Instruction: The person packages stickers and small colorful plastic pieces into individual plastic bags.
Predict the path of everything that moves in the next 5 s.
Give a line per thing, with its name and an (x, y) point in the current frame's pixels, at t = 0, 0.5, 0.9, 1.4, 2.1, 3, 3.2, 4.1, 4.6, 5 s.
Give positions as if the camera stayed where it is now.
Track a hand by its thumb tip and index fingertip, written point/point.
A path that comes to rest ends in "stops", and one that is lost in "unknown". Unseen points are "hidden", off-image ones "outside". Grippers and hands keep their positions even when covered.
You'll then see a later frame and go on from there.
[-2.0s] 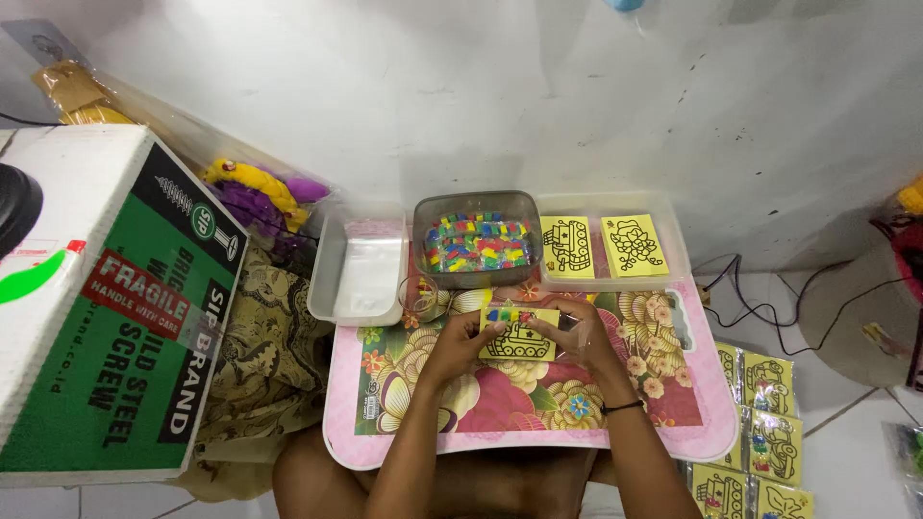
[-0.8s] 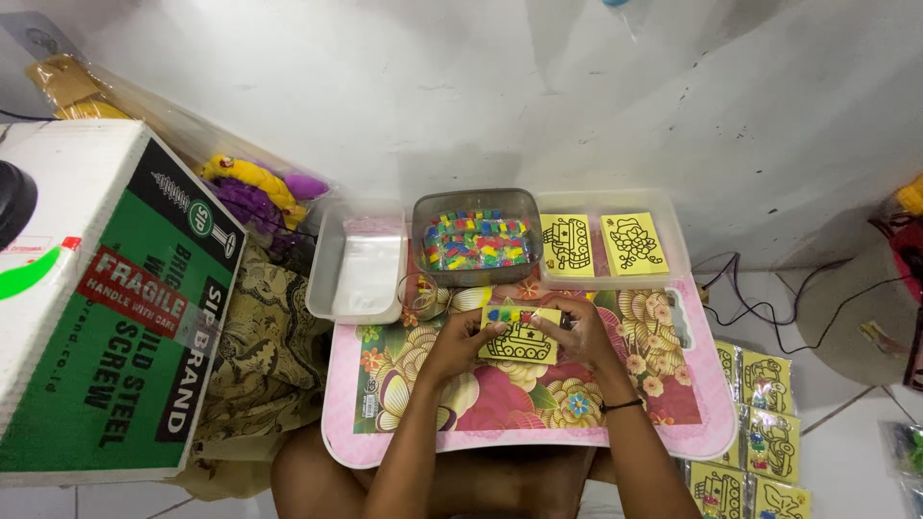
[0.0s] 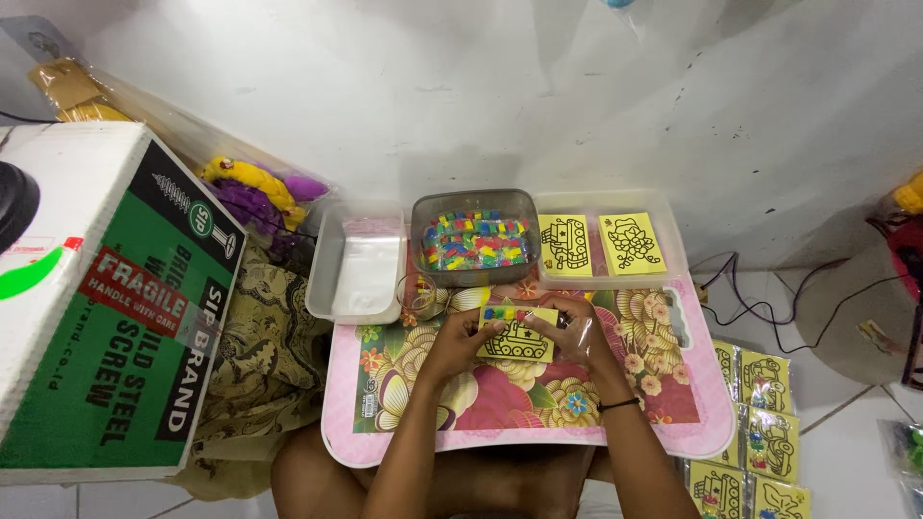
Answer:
clear bag with yellow boat sticker and colorful pieces: (518, 332) (517, 332) (514, 329) (504, 316) (492, 314) (498, 327) (498, 328) (503, 312) stops
left hand: (502, 324)/(509, 324) (503, 325)/(509, 322) (499, 320)/(505, 319) (487, 309)/(493, 308) (487, 308)/(491, 305) (482, 316)/(478, 304) (484, 316)/(487, 310) (486, 307)/(493, 305) stops
right hand: (528, 322)/(535, 320) (526, 320)/(533, 315) (536, 308)/(536, 311) (580, 290)/(569, 294) (481, 290)/(467, 274) (444, 299)/(433, 289) (439, 297)/(432, 290) (610, 285)/(615, 290) (595, 302)/(602, 302) (600, 300)/(607, 304)

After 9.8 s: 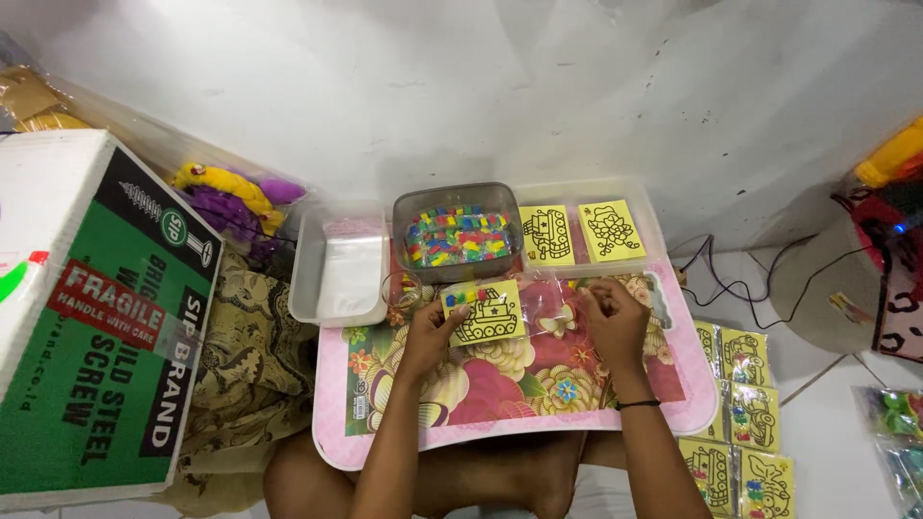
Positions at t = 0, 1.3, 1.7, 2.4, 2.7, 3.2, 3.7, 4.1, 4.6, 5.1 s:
left hand: (464, 309)/(474, 303) (466, 312)/(472, 312) (467, 316)/(474, 314) (475, 330)/(477, 314) stops
right hand: (584, 291)/(591, 287) (513, 327)/(513, 320) (511, 326)/(514, 324) (512, 327)/(512, 322) (516, 326)/(514, 322) (512, 329)/(513, 322) (516, 327)/(518, 318) (519, 316)/(510, 309) (519, 311)/(506, 304) (512, 317)/(496, 311)

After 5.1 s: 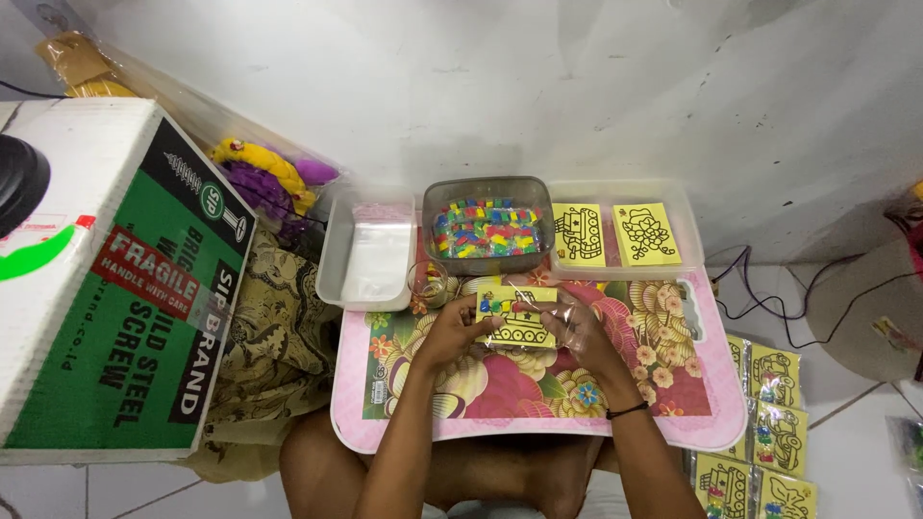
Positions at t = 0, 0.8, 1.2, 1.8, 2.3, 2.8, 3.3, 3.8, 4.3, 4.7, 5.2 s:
clear bag with yellow boat sticker and colorful pieces: (516, 316) (514, 313) (516, 299) (546, 326) (526, 325) (522, 322) (522, 324) (527, 327) stops
left hand: (501, 321)/(503, 312) (499, 320)/(501, 306) (504, 311)/(503, 299) (508, 305)/(510, 289) (512, 312)/(512, 303) (504, 307)/(504, 296) (507, 310)/(505, 299) (497, 299)/(490, 275) (496, 300)/(499, 289) (497, 301)/(498, 300) (498, 302)/(498, 300)
right hand: (541, 315)/(524, 308) (596, 300)/(588, 301) (619, 296)/(583, 307) (574, 303)/(573, 305) (551, 306)/(549, 305) (556, 306)/(556, 287) (552, 309)/(556, 287) (549, 308)/(554, 276) (547, 309)/(546, 287) (557, 302)/(553, 300) (559, 300)/(554, 300)

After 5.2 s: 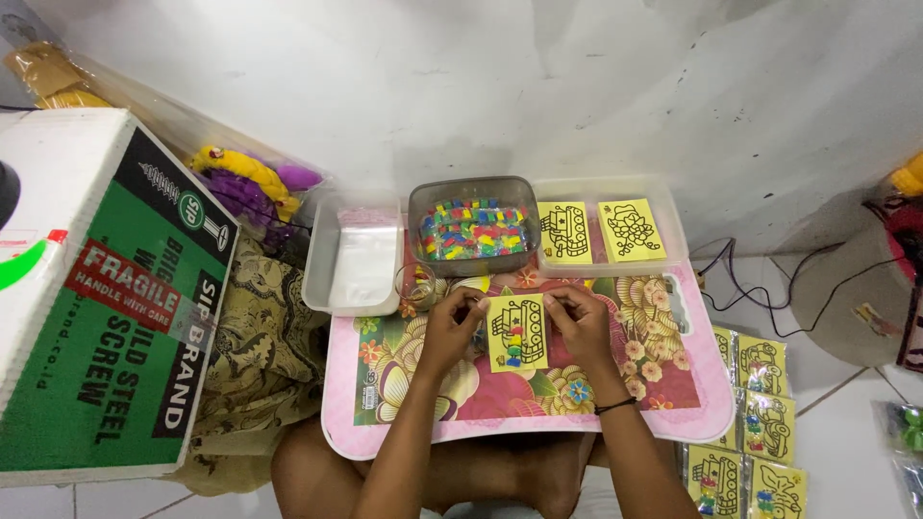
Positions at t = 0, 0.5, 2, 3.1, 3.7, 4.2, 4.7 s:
clear bag with yellow boat sticker and colorful pieces: (516, 333) (516, 327) (513, 332) (525, 328) (568, 323) (851, 448) outside
left hand: (486, 303)/(486, 302) (486, 300)/(485, 295) (505, 321)/(500, 290) (498, 314)/(495, 288) (492, 306)/(492, 287) (520, 311)/(520, 301) (514, 317)/(511, 305)
right hand: (547, 299)/(543, 300) (546, 295)/(547, 294) (514, 320)/(517, 291) (542, 303)/(550, 299) (601, 309)/(605, 301) (920, 450)/outside outside

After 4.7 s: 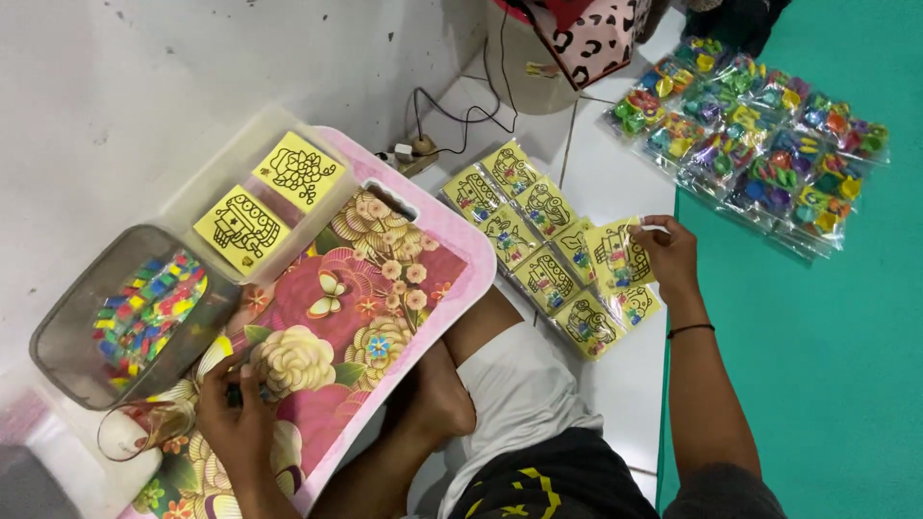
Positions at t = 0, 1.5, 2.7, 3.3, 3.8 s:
clear bag with yellow boat sticker and colorful pieces: (620, 255) (527, 284) (538, 288) stops
right hand: (633, 228)/(639, 222) (519, 306)/(524, 264) (548, 288)/(561, 259) (557, 285)/(551, 255) (546, 267)/(555, 229)

